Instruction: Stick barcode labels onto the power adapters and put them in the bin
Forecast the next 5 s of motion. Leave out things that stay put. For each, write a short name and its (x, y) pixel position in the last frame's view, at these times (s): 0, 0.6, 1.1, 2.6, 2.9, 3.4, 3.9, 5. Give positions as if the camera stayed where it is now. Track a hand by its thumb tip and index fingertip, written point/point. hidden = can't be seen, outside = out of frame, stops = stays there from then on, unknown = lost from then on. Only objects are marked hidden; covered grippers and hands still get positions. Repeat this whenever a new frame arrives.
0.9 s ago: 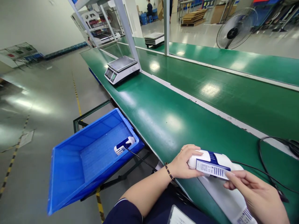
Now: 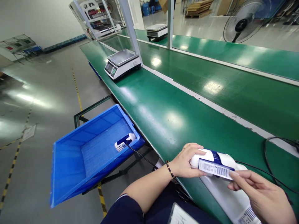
white and blue power adapter with black cord: (218, 162) (217, 162) (218, 161) (217, 162) (218, 162) (218, 163) (219, 164) (212, 143)
left hand: (210, 179)/(206, 155) (210, 179)/(206, 155) (210, 179)/(206, 155) (211, 176)/(206, 155) (206, 163)/(206, 155) (209, 179)/(205, 155) unknown
right hand: (231, 174)/(230, 177) (231, 174)/(231, 177) (229, 174)/(230, 176) (229, 171)/(229, 175) (229, 172)/(230, 176) (231, 174)/(231, 177) (177, 156)/(179, 141) (265, 146)/(259, 141)

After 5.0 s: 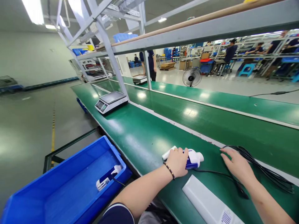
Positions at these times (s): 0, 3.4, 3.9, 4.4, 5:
white and blue power adapter with black cord: (187, 158) (196, 156) (150, 146) (96, 162) (108, 169)
left hand: (187, 170)/(187, 150) (186, 161)/(187, 150) (150, 153)/(146, 136) (99, 167)/(97, 157) (109, 168)/(111, 162)
right hand: (218, 153)/(217, 150) outside (219, 164)/(214, 155) unknown

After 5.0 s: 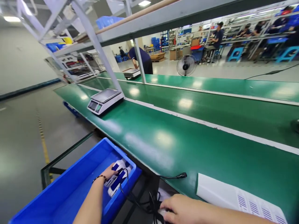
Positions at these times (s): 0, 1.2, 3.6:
white and blue power adapter with black cord: outside outside (197, 131)
white barcode label: hidden (241, 206) (220, 86)
white sheet of barcode labels: (238, 200) (246, 210) (205, 167)
left hand: (116, 170)/(117, 164) (233, 190)/(230, 190) (213, 157)/(190, 132)
right hand: (167, 220)/(159, 213) (236, 189)/(234, 194) (220, 109)/(219, 92)

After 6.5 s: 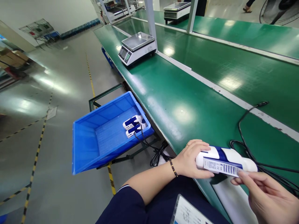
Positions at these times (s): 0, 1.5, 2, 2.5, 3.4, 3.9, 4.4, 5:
white and blue power adapter with black cord: (225, 161) (225, 160) (225, 160) (225, 160) (224, 160) (223, 160) (223, 159) (219, 156)
white barcode label: (222, 167) hidden hidden (223, 166) (221, 166) (221, 165) (219, 161) (217, 156)
left hand: (216, 179)/(212, 151) (216, 179)/(211, 150) (208, 170)/(211, 150) (207, 157)/(211, 151) (209, 175)/(211, 150) (208, 174)/(210, 150) (208, 173)/(210, 148) (207, 172)/(208, 145)

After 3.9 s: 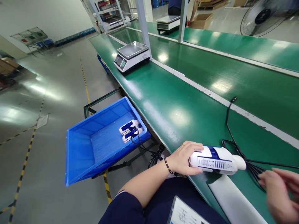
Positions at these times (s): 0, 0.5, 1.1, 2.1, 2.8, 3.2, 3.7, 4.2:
white and blue power adapter with black cord: (216, 159) (216, 158) (213, 156) (122, 113) (125, 120) (128, 117) stops
white barcode label: (214, 164) (213, 160) (211, 156) hidden hidden hidden hidden hidden
white sheet of barcode labels: (234, 202) (234, 202) (234, 202) hidden hidden hidden outside (251, 212)
left hand: (203, 174)/(204, 150) (204, 173)/(204, 148) (202, 172)/(202, 145) (127, 122)/(121, 106) (128, 118)/(127, 116) (126, 112)/(126, 107) outside/(254, 202) (255, 201)/(249, 197)

